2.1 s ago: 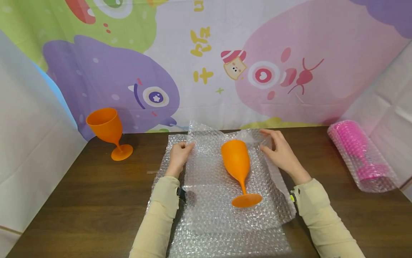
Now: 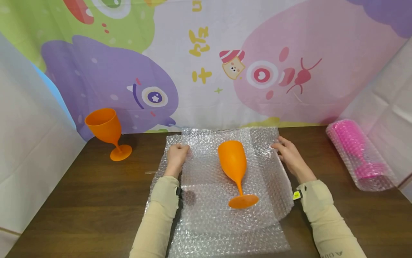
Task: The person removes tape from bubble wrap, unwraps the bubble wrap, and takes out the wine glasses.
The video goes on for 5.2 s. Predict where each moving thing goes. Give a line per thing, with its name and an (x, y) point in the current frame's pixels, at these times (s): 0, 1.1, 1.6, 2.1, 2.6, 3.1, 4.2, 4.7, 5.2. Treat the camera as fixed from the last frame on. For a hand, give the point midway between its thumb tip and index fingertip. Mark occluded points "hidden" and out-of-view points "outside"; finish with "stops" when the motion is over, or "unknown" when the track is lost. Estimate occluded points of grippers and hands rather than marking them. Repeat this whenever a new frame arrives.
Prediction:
left hand: (186, 150) (188, 146) (188, 142) (182, 139) (175, 131) (185, 128) (219, 146) (222, 151) (221, 150)

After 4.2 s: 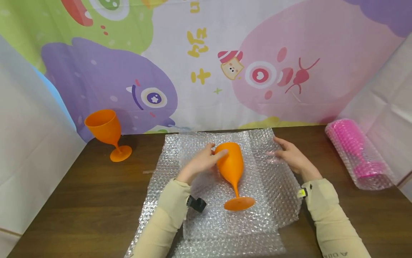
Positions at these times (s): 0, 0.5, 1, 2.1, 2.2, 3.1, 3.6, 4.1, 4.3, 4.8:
orange plastic wine glass: (232, 171) (230, 172) (229, 171) (212, 151) (210, 147) (177, 126) (163, 123) (154, 122) (150, 121) (138, 121)
left hand: (218, 146) (221, 151) (220, 150) (197, 131) (193, 129) (162, 116) (147, 114) (139, 113) (135, 113) (125, 113)

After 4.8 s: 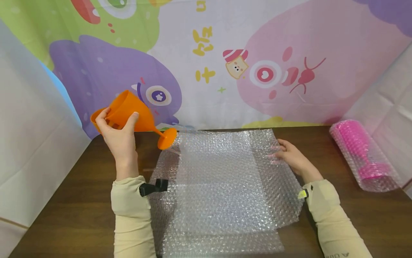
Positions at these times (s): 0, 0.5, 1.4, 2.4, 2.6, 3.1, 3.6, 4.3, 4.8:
orange plastic wine glass: (140, 119) (122, 122) (92, 132) (87, 146) (87, 147) (86, 147) (83, 148) stops
left hand: (127, 111) (108, 114) (87, 124) (86, 137) (87, 138) (84, 139) (79, 132) (98, 114) (122, 114)
right hand: (271, 145) (271, 145) (271, 148) (271, 148) (271, 148) (271, 148) (273, 145) (295, 135) (321, 133)

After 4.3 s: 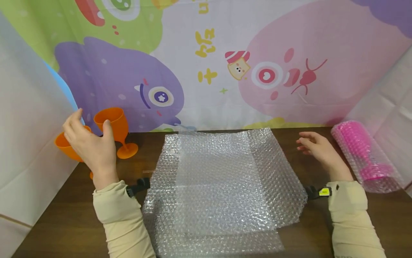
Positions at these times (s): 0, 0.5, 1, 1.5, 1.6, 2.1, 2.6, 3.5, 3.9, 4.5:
pink plastic wine glass: (360, 149) (360, 149) (360, 149) (360, 146) (360, 147) (360, 148) (359, 148) (344, 146) (331, 137) (321, 126)
clear bubble wrap sheet: (365, 156) (365, 156) (365, 156) (360, 153) (360, 153) (360, 153) (360, 153) (343, 152) (331, 145) (321, 134)
left hand: (98, 115) (122, 116) (147, 115) (175, 123) (179, 125) (188, 133) (191, 132) (195, 134) (196, 134) (199, 136)
right hand: (294, 135) (319, 134) (345, 136) (356, 140) (356, 141) (355, 145) (352, 152) (339, 146) (331, 136) (326, 126)

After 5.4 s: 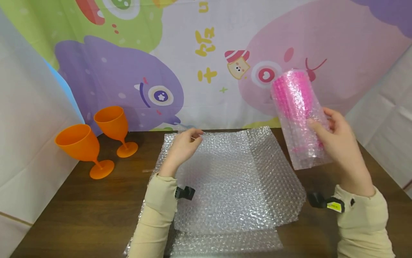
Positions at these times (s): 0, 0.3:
pink plastic wine glass: (298, 110) (276, 119)
clear bubble wrap sheet: (301, 120) (278, 129)
right hand: (308, 117) (288, 121)

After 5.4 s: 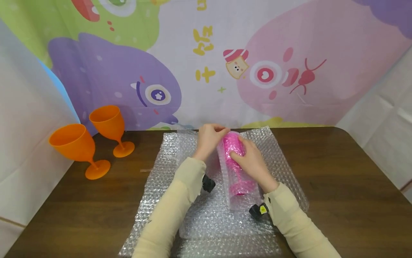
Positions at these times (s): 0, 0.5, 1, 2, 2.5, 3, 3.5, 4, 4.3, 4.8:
left hand: (224, 130) (217, 132) (213, 133) (206, 136) (205, 136) (204, 136) (203, 135) (200, 134) (199, 135) (197, 135)

